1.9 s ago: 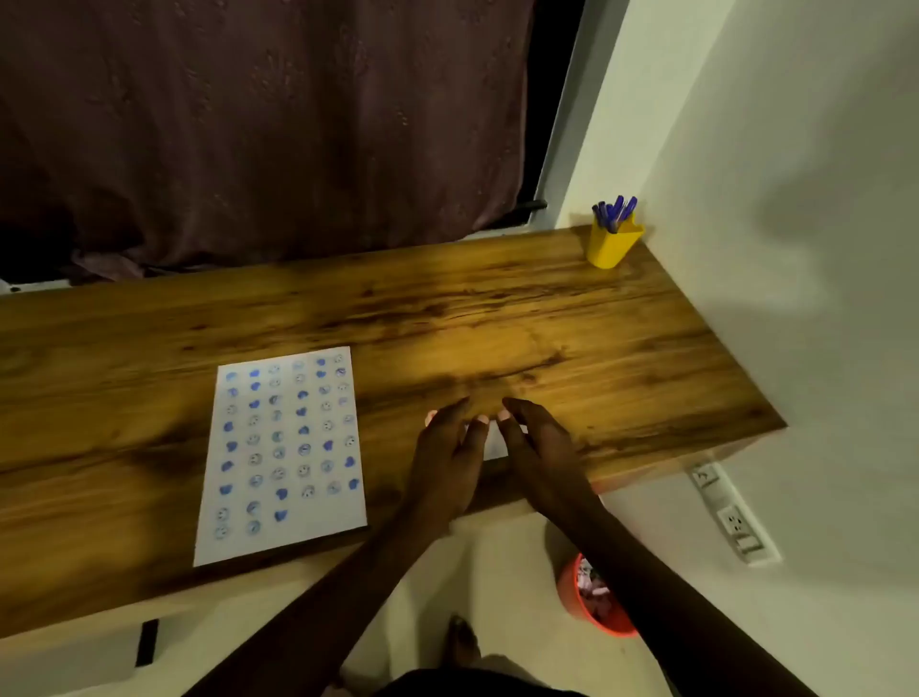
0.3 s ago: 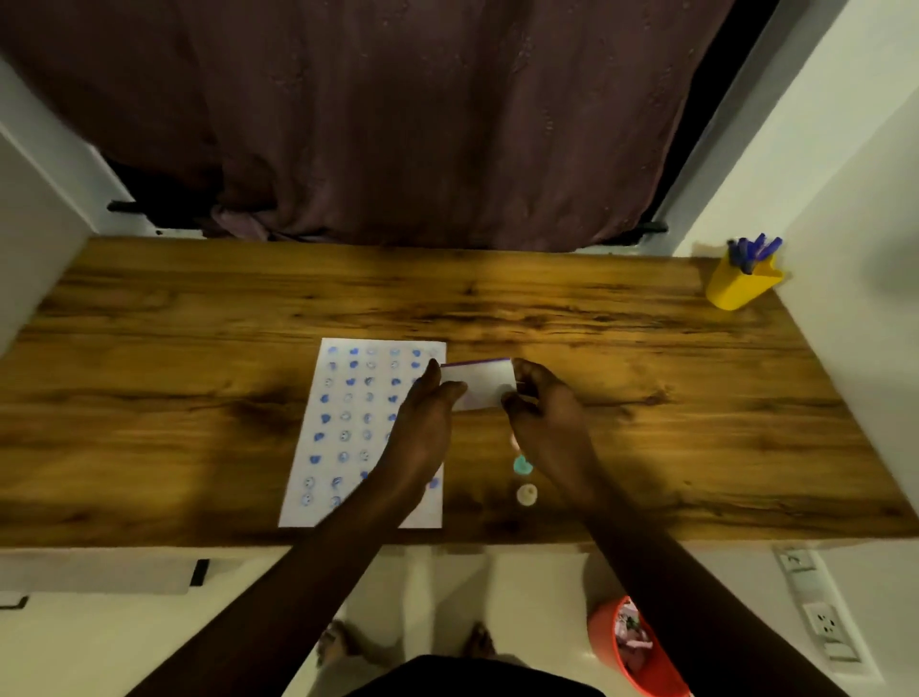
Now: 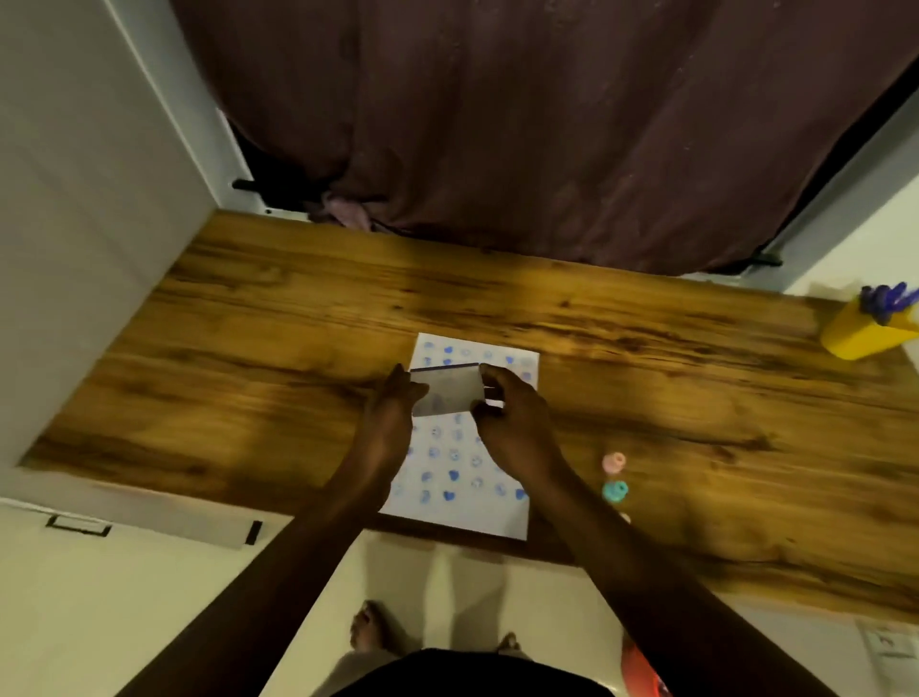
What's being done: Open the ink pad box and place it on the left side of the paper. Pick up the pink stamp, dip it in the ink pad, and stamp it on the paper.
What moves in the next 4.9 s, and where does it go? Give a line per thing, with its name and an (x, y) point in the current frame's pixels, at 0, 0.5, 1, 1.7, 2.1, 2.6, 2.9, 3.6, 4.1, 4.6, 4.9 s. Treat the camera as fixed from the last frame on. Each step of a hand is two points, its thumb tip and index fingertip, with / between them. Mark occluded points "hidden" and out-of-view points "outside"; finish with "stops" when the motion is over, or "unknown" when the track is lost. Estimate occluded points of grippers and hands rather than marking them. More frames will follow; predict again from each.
ink pad box with white lid: (447, 389) (336, 420) (339, 432) (330, 424) stops
pink stamp: (613, 463) (613, 463) (613, 463) (613, 463) (613, 463) (613, 463) (613, 463) (614, 458) (615, 454) (561, 401) (503, 395)
right hand: (476, 405)/(477, 367) (344, 431)/(354, 391) (352, 437)/(354, 395) (333, 398)/(341, 399) (354, 399)/(354, 389) (360, 401)/(358, 397) (359, 393)/(361, 390) (568, 415)/(567, 417) (608, 452)/(616, 454) (567, 386)/(567, 407) (509, 396)/(504, 386)

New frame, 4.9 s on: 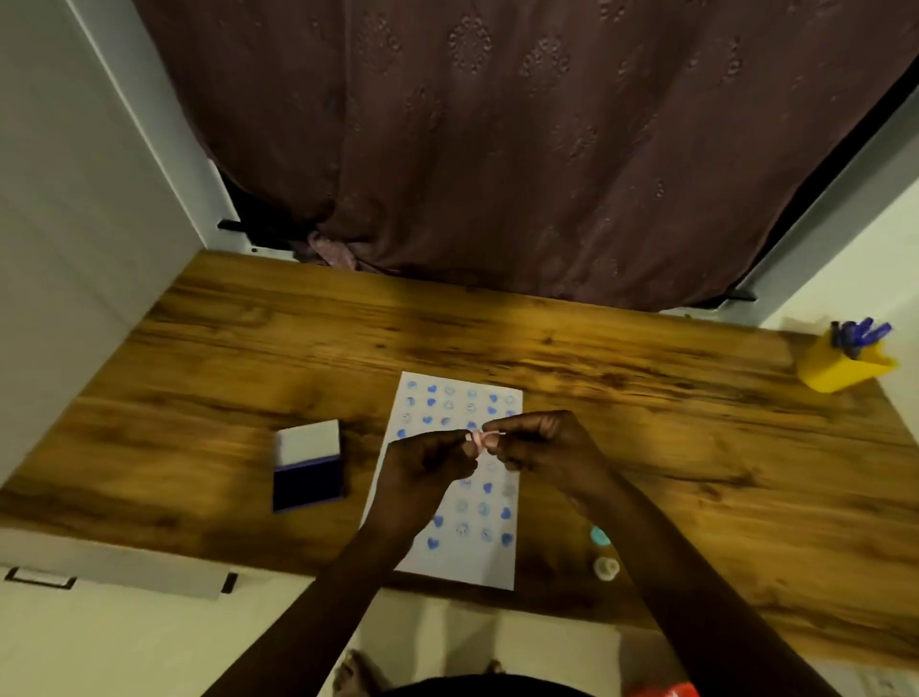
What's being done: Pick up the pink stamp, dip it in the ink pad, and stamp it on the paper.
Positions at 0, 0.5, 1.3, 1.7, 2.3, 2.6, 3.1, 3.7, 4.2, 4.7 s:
pink stamp: (485, 440) (342, 464) (321, 485) (321, 481) (446, 497) (463, 547) (461, 551) (471, 539) (499, 501) (522, 496)
left hand: (473, 446)/(478, 430) (267, 451)/(275, 445) (242, 456)/(247, 448) (252, 450)/(260, 443) (361, 472)/(356, 463) (385, 479)/(383, 472) (381, 481)/(381, 472) (392, 473)/(392, 458) (479, 505)/(488, 484) (511, 503)/(521, 478)
right hand: (491, 441)/(486, 430) (333, 461)/(349, 465) (324, 491)/(326, 476) (316, 478)/(323, 453) (438, 496)/(448, 510) (456, 539)/(462, 542) (452, 548)/(461, 543) (460, 539)/(472, 537) (496, 500)/(495, 490) (527, 497)/(518, 494)

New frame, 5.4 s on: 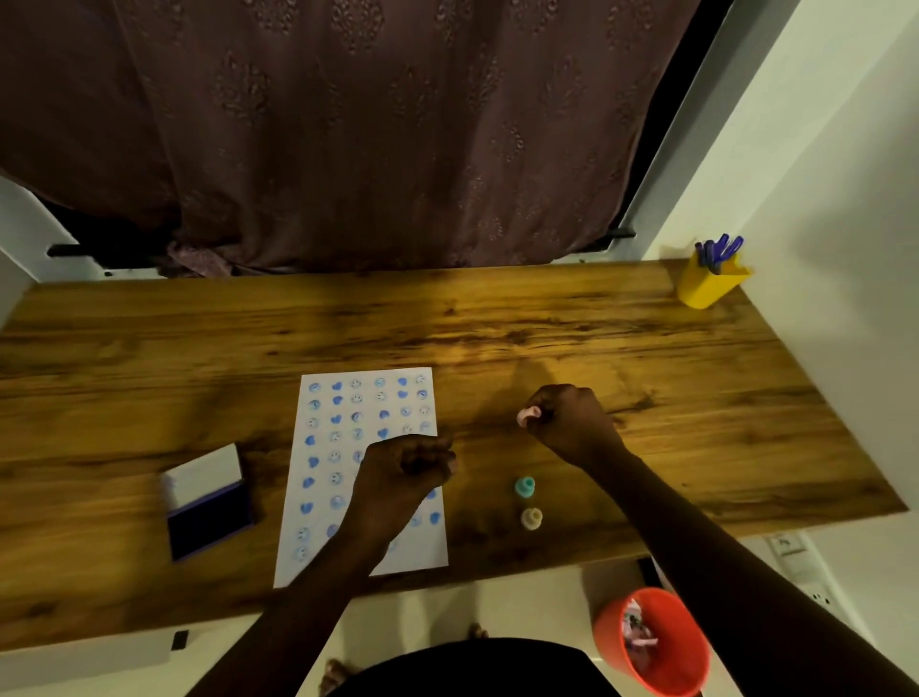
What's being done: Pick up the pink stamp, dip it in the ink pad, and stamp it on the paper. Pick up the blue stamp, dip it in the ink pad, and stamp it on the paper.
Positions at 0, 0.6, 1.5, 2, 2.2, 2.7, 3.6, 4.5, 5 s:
turquoise blue stamp: (524, 487) (524, 487) (486, 448) (411, 451) (374, 444) (225, 503) (189, 533) (327, 481) (423, 531)
left hand: (455, 460)/(455, 438) (458, 454)/(461, 431) (463, 465)/(462, 438) (390, 455)/(388, 433) (333, 460)/(328, 445) (125, 531)/(137, 521) (78, 557)/(93, 551) (231, 509)/(225, 492) (313, 494)/(313, 480)
right hand: (525, 414)/(528, 417) (526, 413)/(536, 395) (492, 433)/(499, 447) (420, 457)/(418, 436) (379, 452)/(375, 431) (216, 506)/(224, 489) (199, 533)/(203, 529) (319, 482)/(324, 484) (412, 533)/(421, 524)

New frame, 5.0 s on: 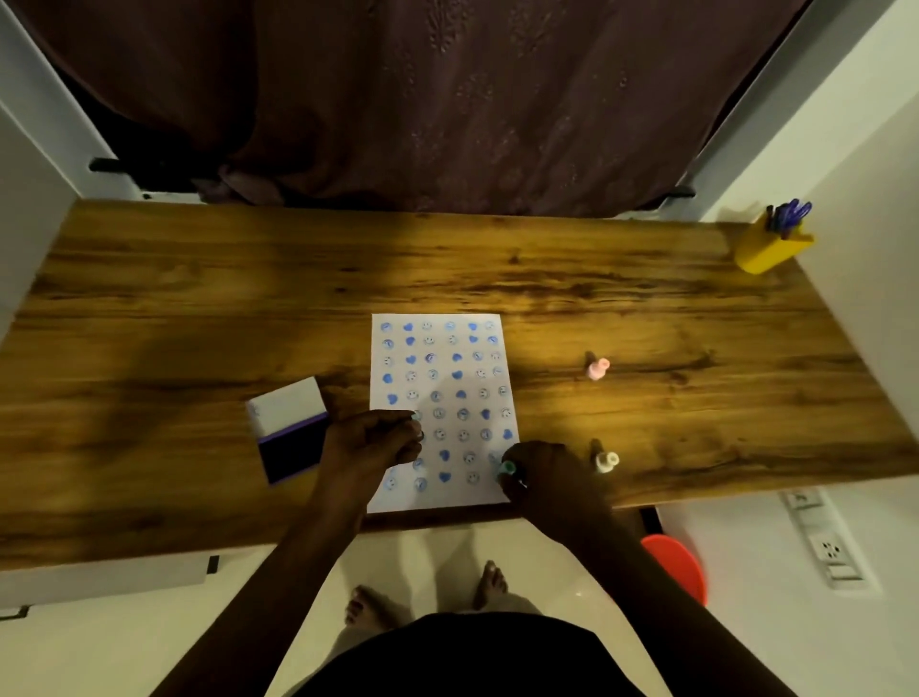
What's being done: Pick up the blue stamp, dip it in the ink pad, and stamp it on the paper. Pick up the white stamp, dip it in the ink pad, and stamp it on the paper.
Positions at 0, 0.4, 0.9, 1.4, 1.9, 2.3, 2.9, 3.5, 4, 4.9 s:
turquoise blue stamp: (507, 469) (499, 476) (501, 474) (518, 428) (538, 420) (564, 412) (627, 369) stops
white stamp: (606, 461) (606, 461) (606, 461) (606, 461) (606, 461) (606, 461) (606, 461) (606, 461) (607, 457) (421, 434)
left hand: (413, 427)/(408, 414) (413, 429)/(405, 413) (430, 420)/(430, 414) (483, 437)/(484, 421) (529, 425)/(533, 407) (574, 422)/(576, 395) (513, 392)/(509, 380) (513, 388)/(509, 375) (509, 400)/(511, 387) (406, 443)/(403, 423)
right hand: (500, 470)/(505, 462) (494, 479)/(498, 462) (494, 476)/(500, 454) (523, 426)/(516, 420) (554, 427)/(546, 409) (592, 404)/(585, 417) (643, 369)/(638, 363) (633, 375)/(639, 362) (598, 455)/(599, 439) (424, 431)/(414, 421)

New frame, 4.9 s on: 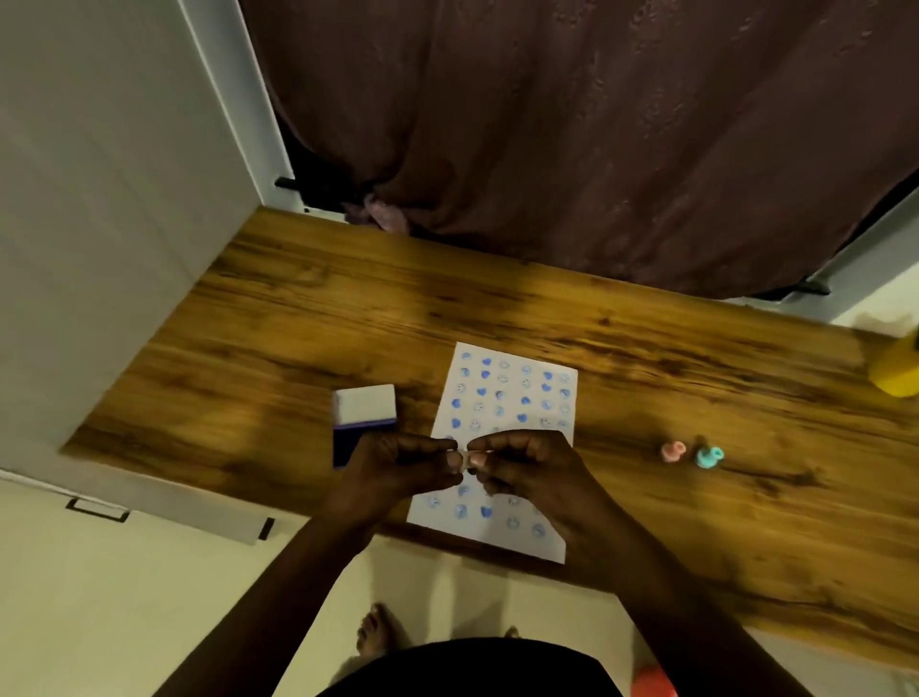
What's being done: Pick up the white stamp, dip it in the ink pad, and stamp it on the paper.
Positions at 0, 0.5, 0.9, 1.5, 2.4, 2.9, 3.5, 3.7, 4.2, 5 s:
white stamp: (472, 460) (392, 442) (383, 445) (379, 447) (562, 500) (562, 533) (559, 535) (563, 531) (647, 511) (724, 526)
left hand: (457, 463)/(458, 444) (305, 450)/(308, 437) (276, 450)/(282, 437) (301, 447)/(300, 434) (472, 467)/(468, 444) (485, 464)/(482, 443) (486, 462)/(481, 441) (495, 465)/(487, 439) (596, 496)/(596, 474) (728, 527)/(704, 498)
right hand: (476, 457)/(469, 446) (388, 443)/(390, 429) (377, 445)/(381, 428) (383, 444)/(383, 436) (556, 504)/(564, 494) (558, 540)/(557, 521) (553, 540)/(556, 516) (557, 531)/(562, 518) (651, 518)/(647, 494) (727, 531)/(717, 501)

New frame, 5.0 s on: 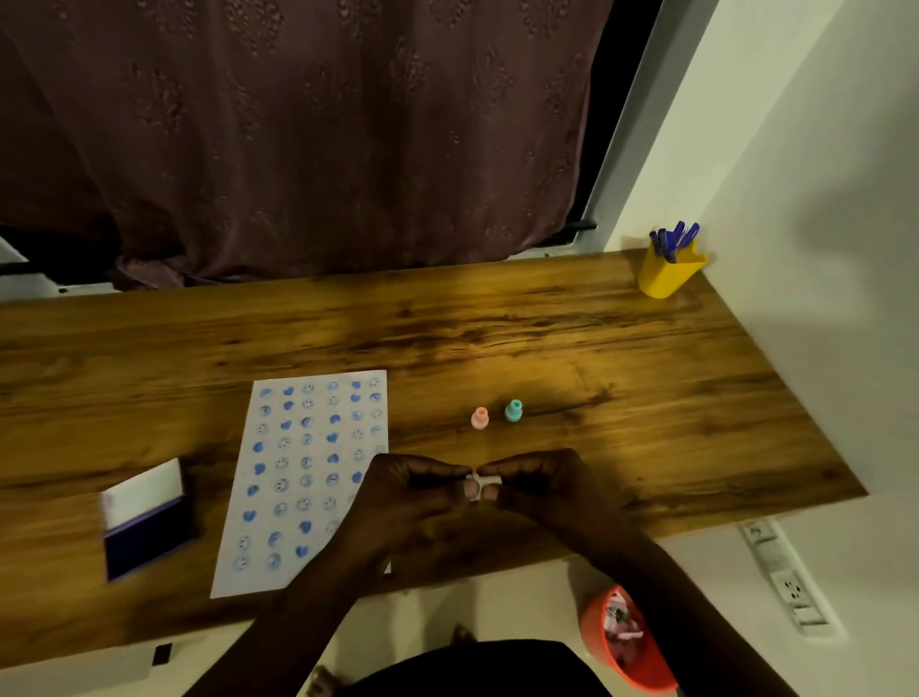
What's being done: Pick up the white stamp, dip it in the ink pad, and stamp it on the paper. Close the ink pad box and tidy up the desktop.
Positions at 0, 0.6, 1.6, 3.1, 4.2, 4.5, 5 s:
ink pad box with white lid: (148, 519) (148, 519) (148, 519) (146, 516) (140, 530) (136, 553) (144, 553)
white stamp: (482, 484) (551, 414) hidden (475, 419) stops
left hand: (475, 487)/(470, 463) (488, 468)/(491, 450) (383, 442)/(381, 423) (98, 533)/(89, 511) (81, 541)/(88, 522) (72, 560)/(72, 559) (105, 567)/(94, 560)
right hand: (492, 487)/(484, 460) (543, 414)/(548, 414) (520, 389)/(507, 354) (183, 483)/(182, 470) (174, 501)/(173, 485) (182, 537)/(173, 526) (173, 535)/(172, 513)

